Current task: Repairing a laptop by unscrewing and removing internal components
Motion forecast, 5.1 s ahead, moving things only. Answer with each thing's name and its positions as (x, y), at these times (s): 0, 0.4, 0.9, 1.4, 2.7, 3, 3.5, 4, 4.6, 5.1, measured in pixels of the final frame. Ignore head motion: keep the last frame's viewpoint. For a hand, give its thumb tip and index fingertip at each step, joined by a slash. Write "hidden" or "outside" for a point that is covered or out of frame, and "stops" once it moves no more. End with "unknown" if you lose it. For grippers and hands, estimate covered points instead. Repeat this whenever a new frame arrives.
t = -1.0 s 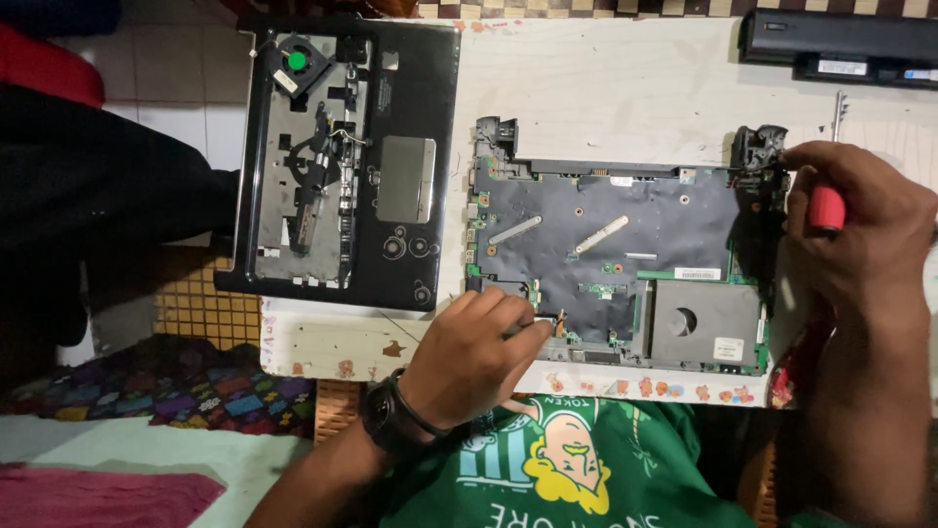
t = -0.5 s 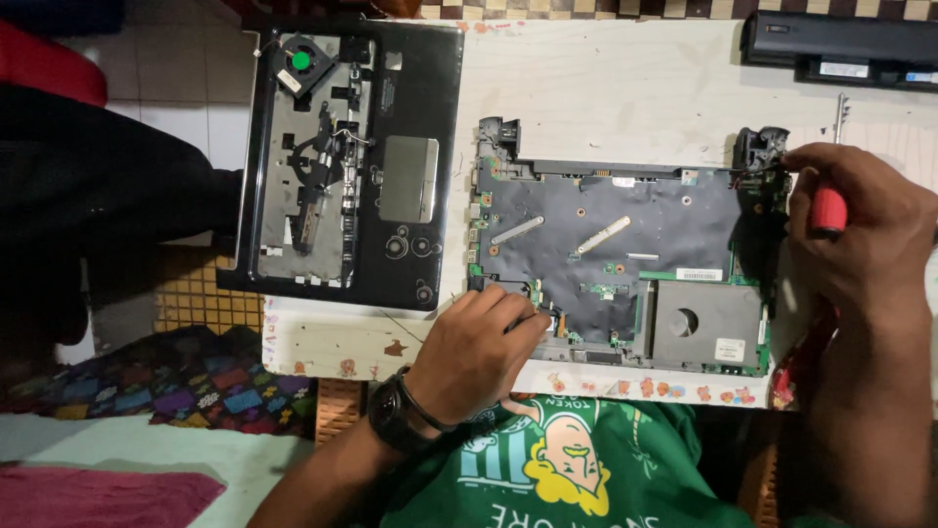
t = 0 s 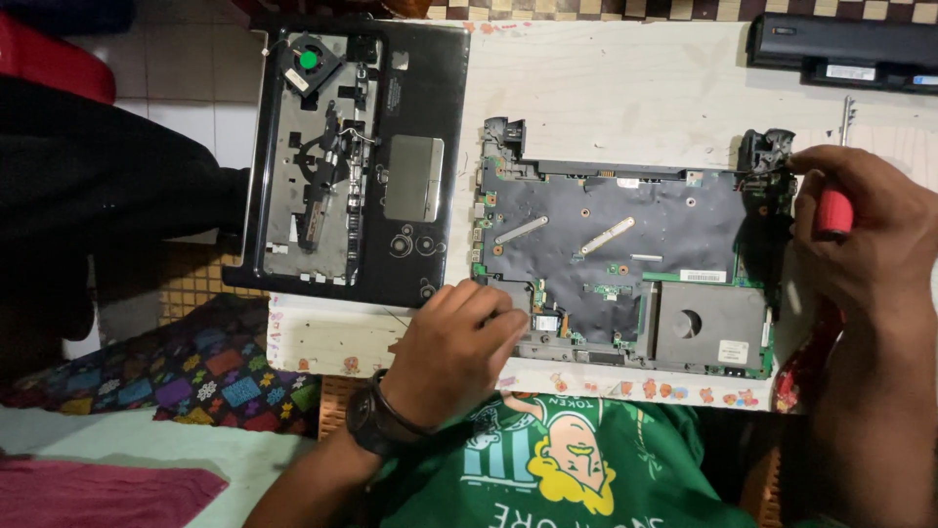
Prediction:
red-handled screwdriver: (835, 202) (837, 201) (834, 201) (838, 200) (838, 201) (837, 203) (865, 196) outside outside outside
left hand: (517, 329)/(520, 323) (522, 333)/(530, 327) (524, 334)/(534, 324) (529, 341)/(539, 329) (533, 346)/(541, 332) (538, 349)/(541, 331) (541, 349)/(543, 332) stops
right hand: (821, 183)/(796, 164) (820, 184)/(795, 164) (797, 245)/(785, 174) (821, 180)/(795, 165) (824, 181)/(799, 164) (824, 197)/(796, 161) (841, 183)/(819, 156) outside outside (928, 134)/(921, 140)

